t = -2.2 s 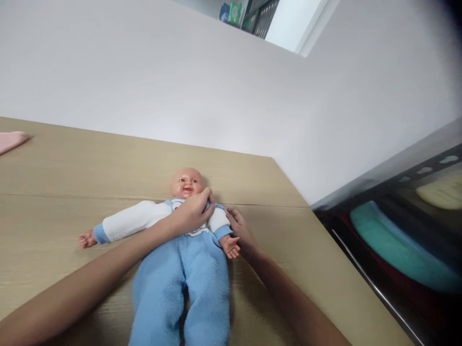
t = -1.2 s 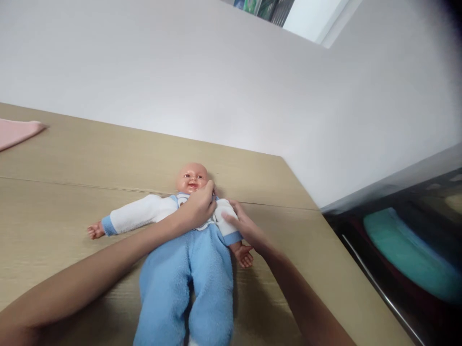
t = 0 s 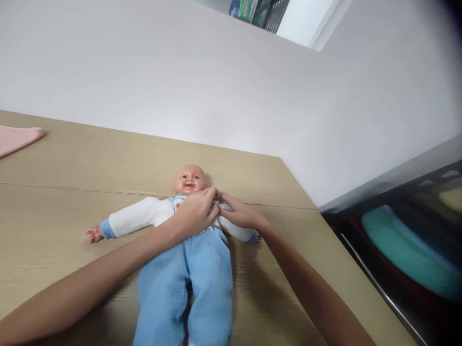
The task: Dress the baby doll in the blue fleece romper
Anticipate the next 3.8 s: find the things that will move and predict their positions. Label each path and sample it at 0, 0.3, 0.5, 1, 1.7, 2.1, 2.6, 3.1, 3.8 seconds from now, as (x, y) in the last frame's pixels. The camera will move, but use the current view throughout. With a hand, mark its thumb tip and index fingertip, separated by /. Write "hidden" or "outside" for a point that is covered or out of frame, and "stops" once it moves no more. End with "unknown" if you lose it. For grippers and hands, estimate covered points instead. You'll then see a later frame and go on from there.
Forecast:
baby doll in white clothes: (189, 217) (189, 217) (189, 217) (189, 217) (190, 216) (186, 228) (180, 223) (173, 214) (170, 207)
blue fleece romper: (188, 259) (188, 257) (188, 257) (188, 257) (187, 255) (184, 267) (168, 274) (160, 272) (161, 266)
left hand: (215, 203)/(218, 202) (184, 194)/(184, 195) (169, 195)/(168, 199) (170, 196)/(169, 203) (153, 220)/(149, 210) (201, 233)/(199, 199) (199, 204)/(195, 196) (175, 191)/(170, 195) (166, 189)/(167, 187)
right hand: (215, 209)/(211, 203) (213, 201)/(210, 201) (213, 203)/(210, 201) (210, 203)/(208, 201) (246, 244)/(244, 229) (240, 224)/(247, 207) (217, 231)/(220, 214) (195, 247)/(200, 237) (189, 223)/(195, 218)

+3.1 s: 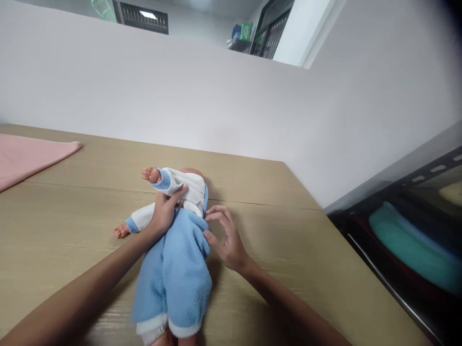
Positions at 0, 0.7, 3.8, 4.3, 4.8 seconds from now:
baby doll in white clothes: (186, 204) (183, 199) hidden hidden (178, 195)
blue fleece romper: (175, 252) (176, 247) (128, 234) (128, 234) (164, 239)
right hand: (204, 230)/(208, 223) (199, 211)/(204, 209) (169, 219)/(176, 218) (175, 227)/(182, 226) (190, 206)/(192, 208)

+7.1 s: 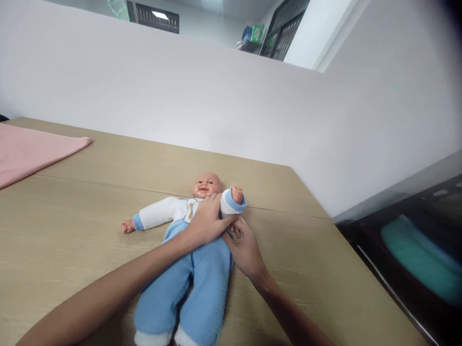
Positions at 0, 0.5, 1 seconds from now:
left hand: (237, 212)/(231, 209) (236, 238)/(235, 213) (168, 207)/(161, 207)

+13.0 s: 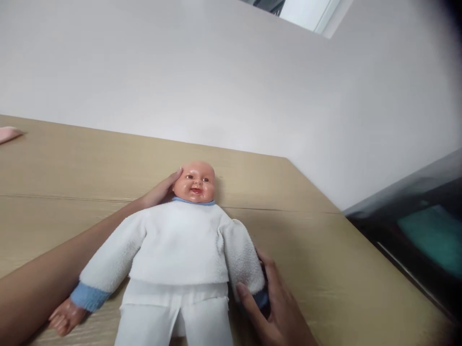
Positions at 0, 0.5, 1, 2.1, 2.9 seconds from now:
baby doll in white clothes: (182, 252) (185, 251) (185, 251) (185, 250) (179, 243)
left hand: (182, 169)/(204, 182) (185, 169)/(205, 182) (187, 173)/(203, 181) (186, 174)/(201, 181) (169, 175)/(163, 180)
right hand: (239, 283)/(247, 246) (237, 279)/(241, 250) (238, 275)/(240, 249) (239, 275)/(240, 248) (237, 269)/(237, 246)

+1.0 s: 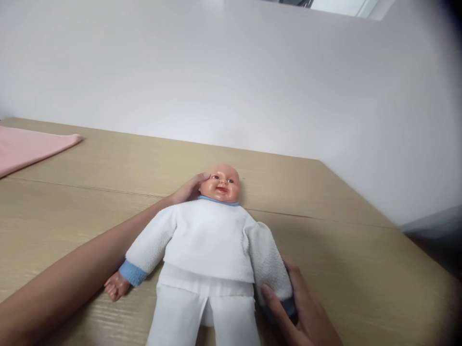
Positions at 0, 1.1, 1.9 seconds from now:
baby doll in white clothes: (210, 248) (210, 247) (205, 240)
left hand: (213, 174)/(227, 183) (212, 175)/(226, 183) (197, 175)/(191, 180)

